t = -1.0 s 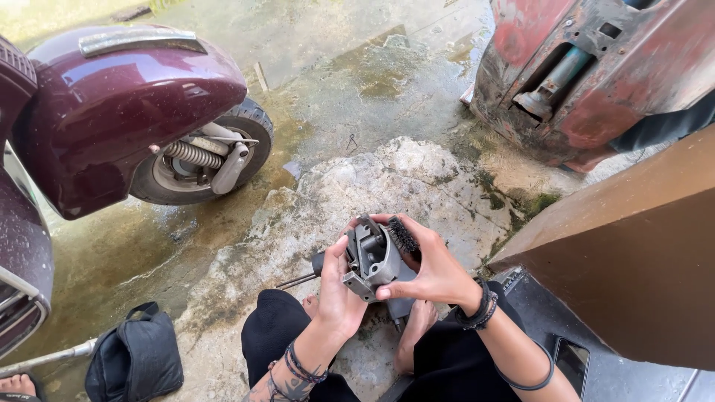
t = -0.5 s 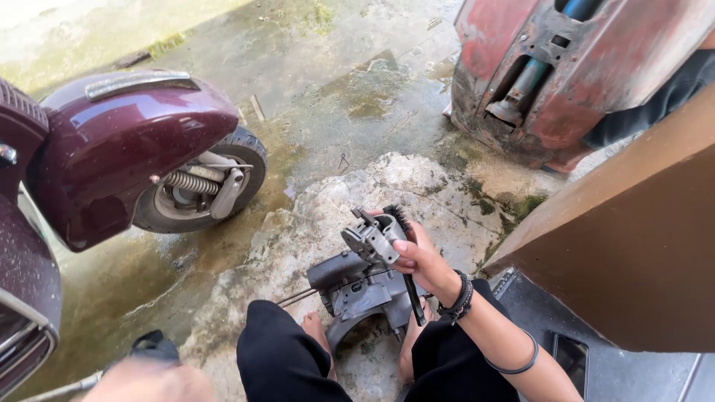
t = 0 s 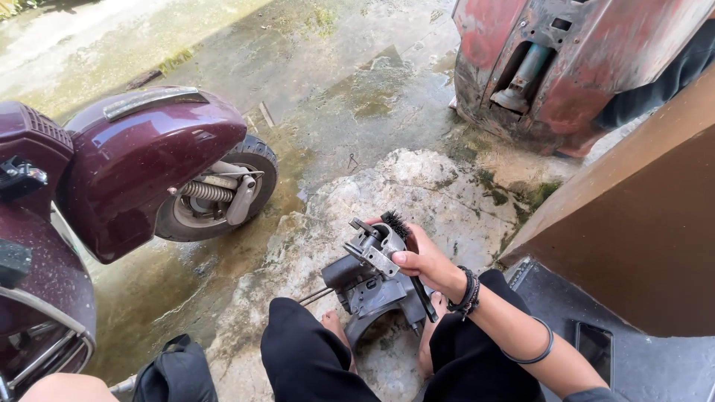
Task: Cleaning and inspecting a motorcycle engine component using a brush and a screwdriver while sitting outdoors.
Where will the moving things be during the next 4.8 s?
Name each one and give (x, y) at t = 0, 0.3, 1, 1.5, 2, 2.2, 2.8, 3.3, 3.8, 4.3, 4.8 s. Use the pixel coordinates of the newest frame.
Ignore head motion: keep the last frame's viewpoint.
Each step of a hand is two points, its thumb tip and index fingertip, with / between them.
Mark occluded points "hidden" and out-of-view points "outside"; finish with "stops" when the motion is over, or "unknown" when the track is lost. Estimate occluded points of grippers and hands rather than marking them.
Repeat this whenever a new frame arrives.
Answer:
small grey metal gear selector housing: (375, 248) (376, 246) (382, 231) (361, 258) (364, 242) (361, 233) (359, 238) (369, 236) (368, 240) (368, 245) (362, 248)
black bristle brush: (411, 268) (410, 268) (415, 245) (396, 234) (384, 223) (397, 218) (401, 218) (415, 221) (421, 216) (421, 221) (415, 244)
left hand: (273, 190)/(286, 149) (222, 192)/(240, 166) (375, 240)/(369, 206) (353, 228)/(369, 222) (355, 213)/(374, 216) (352, 207)/(370, 213) (350, 211)/(362, 207) (358, 210)/(370, 206) (360, 216)/(375, 209) (361, 223)/(376, 214) (356, 229)/(370, 208)
right hand: (387, 254)/(381, 224) (388, 252)/(382, 226) (384, 250)/(379, 196) (382, 273)/(374, 212) (385, 223)/(376, 195) (380, 235)/(387, 206) (373, 255)/(386, 226) (386, 271)/(396, 237) (390, 264)/(403, 232) (391, 272)/(402, 237) (389, 308)/(396, 264)

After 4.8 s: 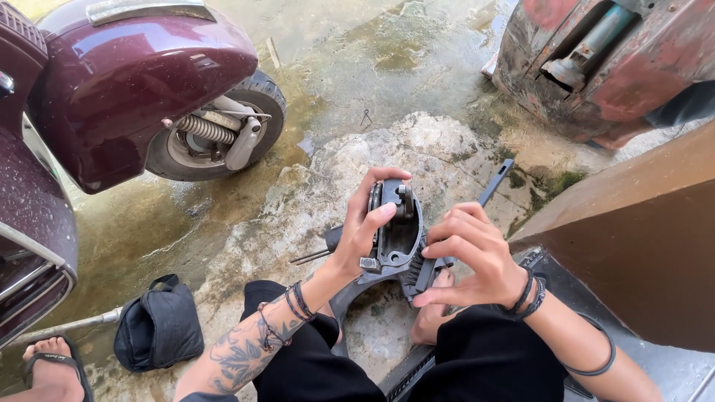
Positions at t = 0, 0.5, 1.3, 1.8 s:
small grey metal gear selector housing: (393, 226) (390, 217) stops
black bristle brush: (456, 229) (453, 222) (431, 228) (422, 257)
left hand: (392, 203)/(409, 178) (384, 202)/(387, 157) (397, 213)/(388, 165) (392, 206)/(385, 169)
right hand: (415, 297)/(428, 248) (418, 286)/(429, 242) (433, 241)/(432, 228) (417, 264)/(424, 255)

